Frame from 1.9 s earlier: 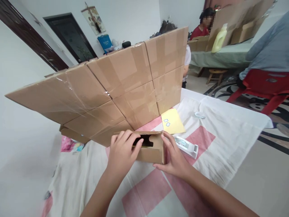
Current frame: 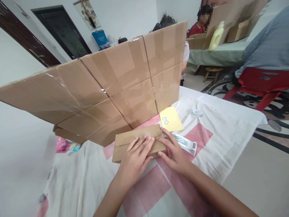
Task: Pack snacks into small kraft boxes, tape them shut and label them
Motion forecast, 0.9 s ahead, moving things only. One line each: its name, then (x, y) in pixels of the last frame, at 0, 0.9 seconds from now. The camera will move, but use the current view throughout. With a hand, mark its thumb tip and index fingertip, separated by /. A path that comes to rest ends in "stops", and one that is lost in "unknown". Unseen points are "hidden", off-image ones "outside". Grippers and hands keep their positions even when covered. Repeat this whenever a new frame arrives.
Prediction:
left hand: (150, 153)/(154, 139) (148, 157)/(157, 151)

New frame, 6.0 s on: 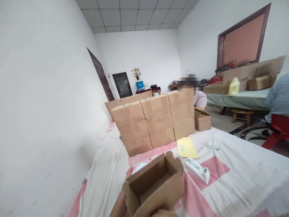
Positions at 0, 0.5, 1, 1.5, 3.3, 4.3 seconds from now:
small kraft box: hidden (156, 193) (148, 198) (157, 210) (153, 202) (152, 199)
teal and pink snack pack: hidden hidden (126, 161) (154, 206) hidden hidden

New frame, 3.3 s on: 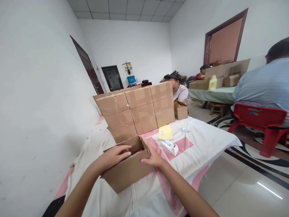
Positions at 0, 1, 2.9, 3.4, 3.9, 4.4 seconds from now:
small kraft box: (129, 165) (129, 165) hidden hidden (127, 153) (129, 147)
strip of clear tape: hidden hidden hidden hidden (175, 147) (147, 140)
left hand: (127, 154)/(130, 149) (122, 167)/(122, 155) unknown
right hand: (141, 163)/(142, 138) (141, 153)/(138, 148) (174, 144)/(179, 150) (174, 145)/(176, 151) (174, 146)/(176, 153) (145, 141)/(147, 145)

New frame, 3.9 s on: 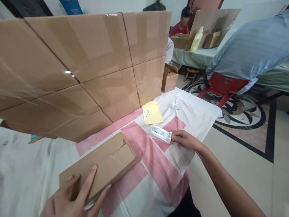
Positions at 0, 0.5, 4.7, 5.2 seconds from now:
small kraft box: (100, 168) (103, 163) (163, 125) (185, 86)
strip of clear tape: (172, 136) (137, 153) hidden hidden
left hand: (98, 188)/(91, 168) (104, 177)/(98, 166) unknown
right hand: (171, 137)/(172, 142) (135, 159)/(138, 160) (186, 139)/(195, 104) (179, 88)/(202, 81)

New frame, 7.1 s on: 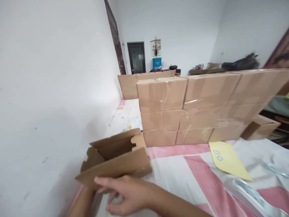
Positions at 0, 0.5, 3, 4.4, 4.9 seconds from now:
small kraft box: (116, 160) (196, 209) outside outside outside
right hand: (109, 211)/(99, 175) outside outside/(215, 197) (265, 197)/(265, 197) (254, 195)/(255, 197)

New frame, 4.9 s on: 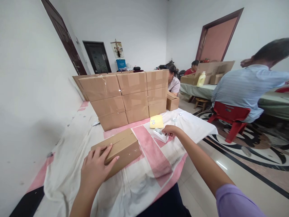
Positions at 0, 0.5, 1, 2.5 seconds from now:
right hand: (160, 131)/(162, 133) (164, 132)/(166, 134) (168, 136)/(172, 137) (166, 138)/(170, 140)

